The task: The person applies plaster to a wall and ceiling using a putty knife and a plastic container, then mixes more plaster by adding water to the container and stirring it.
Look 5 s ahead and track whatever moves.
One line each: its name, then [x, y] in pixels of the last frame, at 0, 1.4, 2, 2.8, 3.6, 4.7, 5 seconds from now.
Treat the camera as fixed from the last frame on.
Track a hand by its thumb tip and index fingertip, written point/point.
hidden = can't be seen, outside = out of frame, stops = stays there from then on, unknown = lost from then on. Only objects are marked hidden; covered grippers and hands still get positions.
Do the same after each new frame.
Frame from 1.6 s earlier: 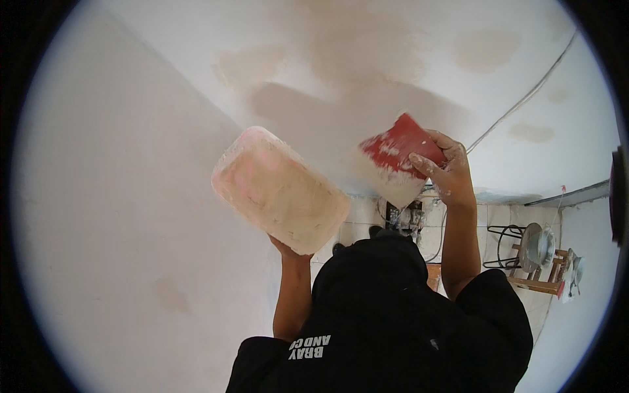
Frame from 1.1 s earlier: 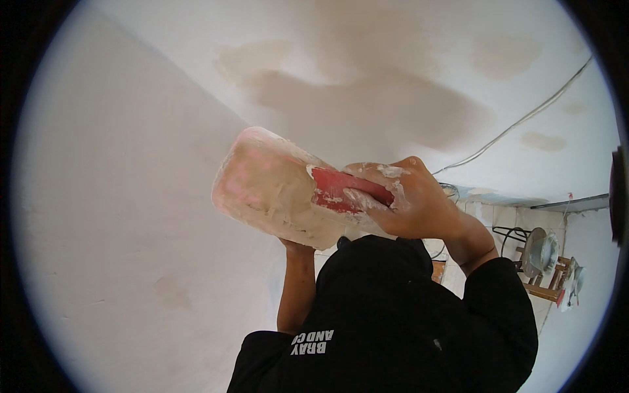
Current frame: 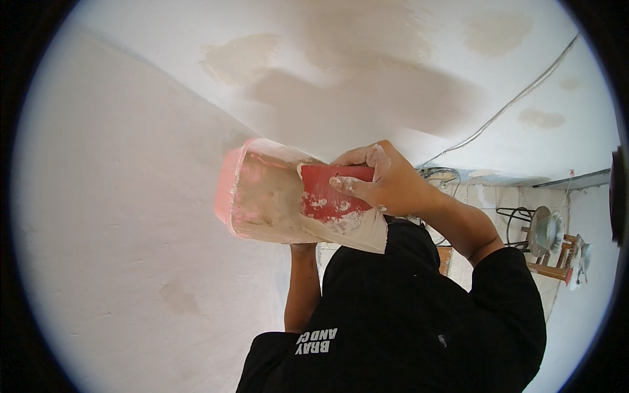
pink plastic plaster container: hidden hidden hidden [286, 198] [283, 200] [276, 208] [275, 213]
red putty knife: [342, 204] [343, 203] [336, 201] [324, 205] [318, 206] [369, 77] [359, 73]
right hand: [338, 183]/[334, 176] [344, 181]/[341, 176] [342, 177]/[337, 175] [334, 182]/[329, 186] [332, 189]/[326, 191] [370, 113]/[356, 92] [357, 99]/[343, 79]

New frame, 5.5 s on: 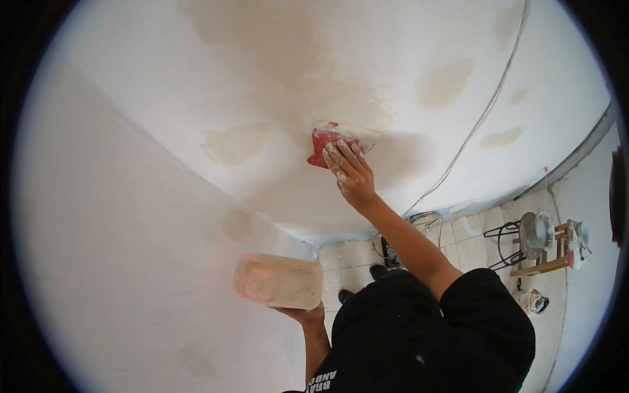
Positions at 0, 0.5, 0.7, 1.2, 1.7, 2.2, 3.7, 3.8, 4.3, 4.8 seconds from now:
pink plastic plaster container: [278, 281] [273, 281] [275, 288] [276, 293] [264, 288] [265, 283] [267, 275] [268, 276] [268, 273] [272, 268]
red putty knife: [339, 145] [344, 152] [357, 147] [329, 140] [324, 165] [333, 130] [318, 175] [351, 160] [376, 153] [398, 138]
left hand: [272, 302]/[264, 280] [280, 301]/[256, 282] [302, 303]/[259, 291] [310, 307]/[258, 296] [268, 310]/[252, 284] [259, 302]/[253, 280] [285, 295]/[252, 279] [288, 294]/[252, 280] [287, 288]/[251, 280] [294, 287]/[255, 275]
right hand: [340, 166]/[326, 153] [353, 172]/[339, 155] [367, 169]/[357, 151] [339, 172]/[326, 145] [337, 183]/[321, 168] [337, 154]/[322, 137] [339, 191]/[325, 172] [367, 181]/[355, 162] [377, 173]/[365, 155] [406, 164]/[407, 140]

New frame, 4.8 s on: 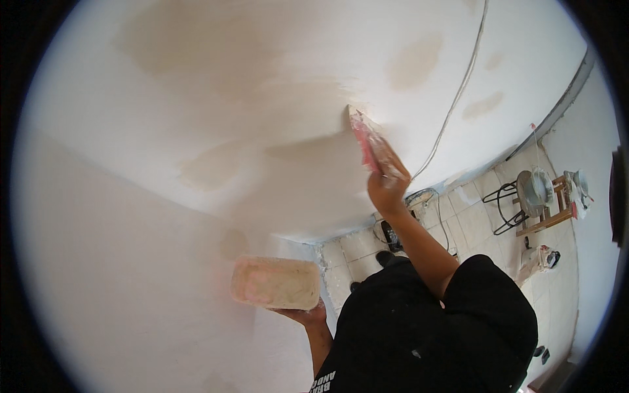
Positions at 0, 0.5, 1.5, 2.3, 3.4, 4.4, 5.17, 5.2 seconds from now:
red putty knife: [367, 141] [353, 146] [281, 154] [366, 145] [320, 170] [298, 216] [305, 287] [305, 287]
left hand: [298, 297]/[262, 291] [287, 299]/[261, 287] [279, 306]/[261, 288] [269, 311]/[267, 288] [272, 310]/[268, 283] [289, 308]/[259, 287] [290, 314]/[274, 280] [290, 314]/[274, 280]
right hand: [380, 164]/[375, 142] [358, 165]/[358, 140] [291, 175]/[274, 158] [369, 162]/[363, 144] [330, 191]/[322, 167] [322, 212]/[306, 200] [311, 284]/[298, 274] [310, 284]/[298, 274]

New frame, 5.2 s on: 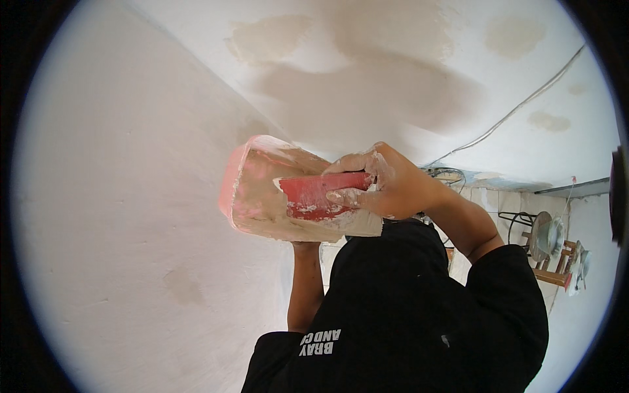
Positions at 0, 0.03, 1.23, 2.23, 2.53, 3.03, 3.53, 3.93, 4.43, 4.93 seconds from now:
pink plastic plaster container: [280, 190] [280, 190] [287, 194] [285, 194] [286, 197] [280, 203] [269, 209] [275, 200] [277, 200] [271, 202]
red putty knife: [330, 201] [330, 201] [373, 51] [395, 54] [378, 49] [333, 47] [369, 51] [355, 44] [392, 31] [296, 72]
left hand: [291, 232]/[287, 187] [291, 231]/[286, 187] [295, 217]/[268, 192] [278, 223]/[266, 195] [286, 226]/[268, 199] [290, 234]/[261, 207] [280, 240]/[252, 212] [278, 233]/[253, 202] [284, 234]/[260, 201] [266, 236]/[254, 203]
right hand: [339, 200]/[327, 183] [339, 199]/[328, 183] [370, 91]/[359, 72] [394, 90]/[385, 76] [369, 73]/[369, 51] [333, 76]/[330, 49] [351, 78]/[357, 56] [357, 69]/[352, 45] [378, 65]/[388, 37] [306, 103]/[292, 75]

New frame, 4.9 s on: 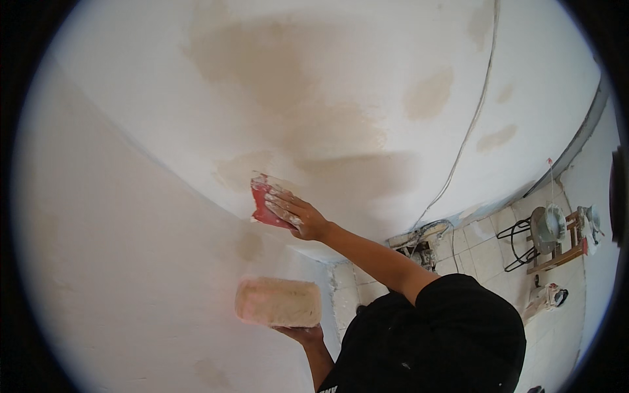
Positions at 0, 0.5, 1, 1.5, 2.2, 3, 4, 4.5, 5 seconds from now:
pink plastic plaster container: [278, 302] [278, 300] [279, 297] [285, 297] [299, 287] [287, 297] [279, 304] [276, 307] [274, 309]
red putty knife: [273, 199] [366, 137] [380, 167] [342, 160] [377, 151] [308, 171] [320, 144] [320, 161] [268, 178]
left hand: [279, 327]/[265, 304] [309, 314]/[263, 310] [314, 311]/[263, 310] [319, 312]/[265, 307] [342, 306]/[279, 296] [327, 307]/[273, 308] [305, 323]/[264, 315] [299, 321]/[261, 313] [288, 327]/[255, 314]
right hand: [286, 221]/[271, 204] [364, 167]/[360, 148] [372, 189]/[372, 174] [344, 182]/[338, 165] [367, 179]/[369, 163] [307, 192]/[299, 180] [310, 173]/[305, 158] [315, 180]/[308, 167] [277, 197]/[262, 183]

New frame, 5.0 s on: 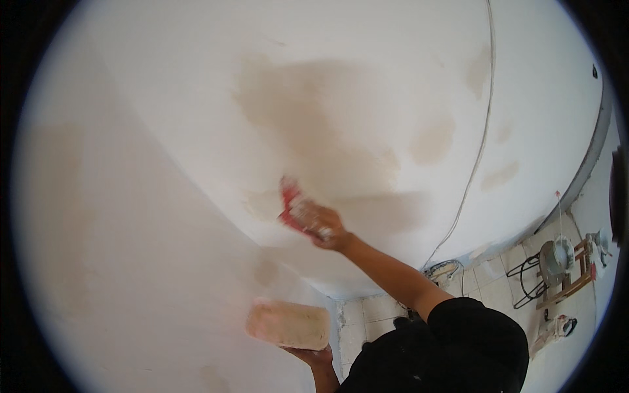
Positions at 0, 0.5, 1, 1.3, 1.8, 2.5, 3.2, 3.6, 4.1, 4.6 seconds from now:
pink plastic plaster container: [288, 325] [286, 327] [289, 333] [287, 336] [317, 323] [334, 327] [334, 382] [355, 378] [402, 362] [389, 364]
red putty knife: [297, 208] [278, 236] [358, 158] [280, 225] [337, 299] [370, 302] [344, 378] [375, 376] [417, 365] [410, 365]
left hand: [300, 341]/[268, 330] [289, 349]/[275, 326] [316, 353]/[275, 341] [311, 353]/[271, 337] [318, 335]/[308, 319] [330, 343]/[338, 324] outside/[336, 381] outside/[343, 378] [386, 376]/[403, 358] [372, 363]/[394, 349]
right hand: [303, 226]/[292, 211] [289, 249]/[270, 240] [354, 174]/[353, 156] [288, 240]/[276, 228] [343, 306]/[328, 297] [380, 310]/[366, 301] [355, 386]/[345, 378] [389, 383]/[383, 373] [430, 375]/[430, 368] [427, 377]/[422, 372]

